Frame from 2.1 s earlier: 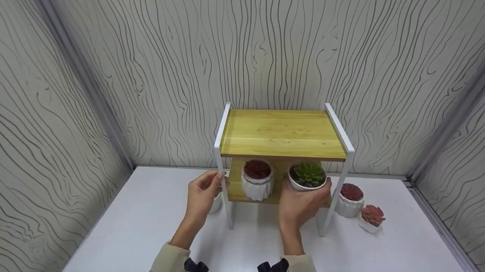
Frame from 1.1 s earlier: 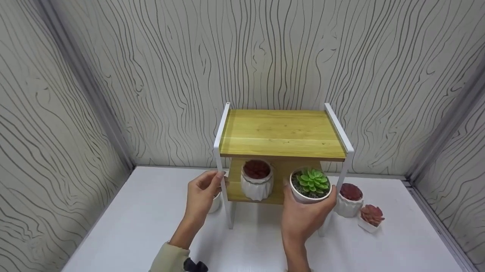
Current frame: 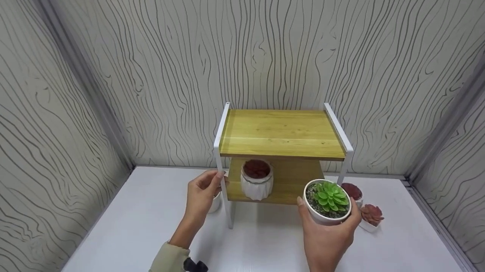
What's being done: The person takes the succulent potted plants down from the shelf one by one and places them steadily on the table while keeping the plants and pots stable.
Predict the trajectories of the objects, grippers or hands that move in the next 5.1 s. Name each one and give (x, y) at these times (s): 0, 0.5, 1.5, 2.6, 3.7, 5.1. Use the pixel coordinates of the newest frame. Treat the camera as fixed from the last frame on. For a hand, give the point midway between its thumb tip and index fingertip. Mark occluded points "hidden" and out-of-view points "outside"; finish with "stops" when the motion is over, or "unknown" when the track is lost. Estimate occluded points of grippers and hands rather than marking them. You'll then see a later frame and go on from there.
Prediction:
green succulent in smooth white pot: (327, 204) (344, 211) (375, 221) (360, 226) (352, 227) (352, 226)
right hand: (332, 205) (349, 215) (380, 223) (364, 228) (357, 228) (358, 226)

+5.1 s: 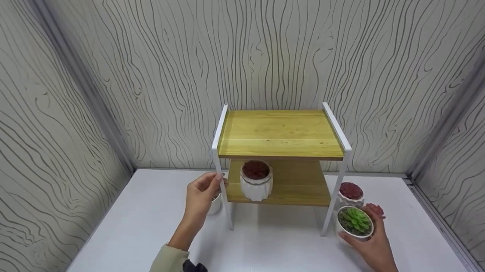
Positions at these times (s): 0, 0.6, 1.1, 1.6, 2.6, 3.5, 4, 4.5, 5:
left hand: (229, 182) (230, 183) (229, 182) (228, 183) (233, 189) (256, 194) (264, 192) (262, 188) (261, 183)
right hand: (359, 225) (360, 226) (364, 224) (367, 216) (354, 202) (344, 191) (342, 188) stops

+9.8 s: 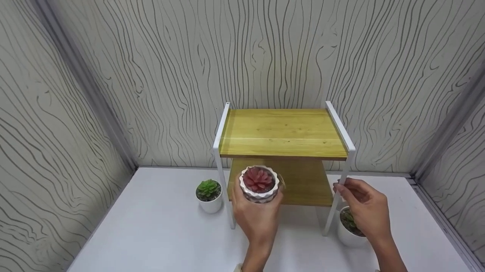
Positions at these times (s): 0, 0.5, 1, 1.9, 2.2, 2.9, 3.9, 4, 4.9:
red succulent in ribbed white pot: (259, 186) (254, 189) (245, 194) (220, 209) (213, 212) (202, 219) (207, 226) stops
left hand: (267, 186) (264, 189) (255, 194) (234, 211) (228, 215) (215, 223) (218, 230) stops

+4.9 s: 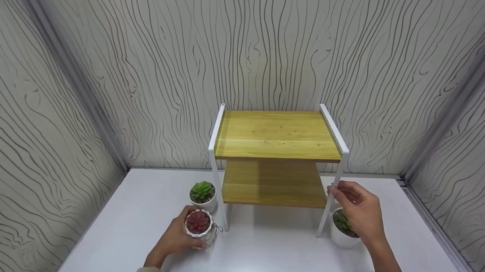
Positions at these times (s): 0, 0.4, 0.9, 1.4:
left hand: (210, 231) (210, 231) (208, 230) (197, 222)

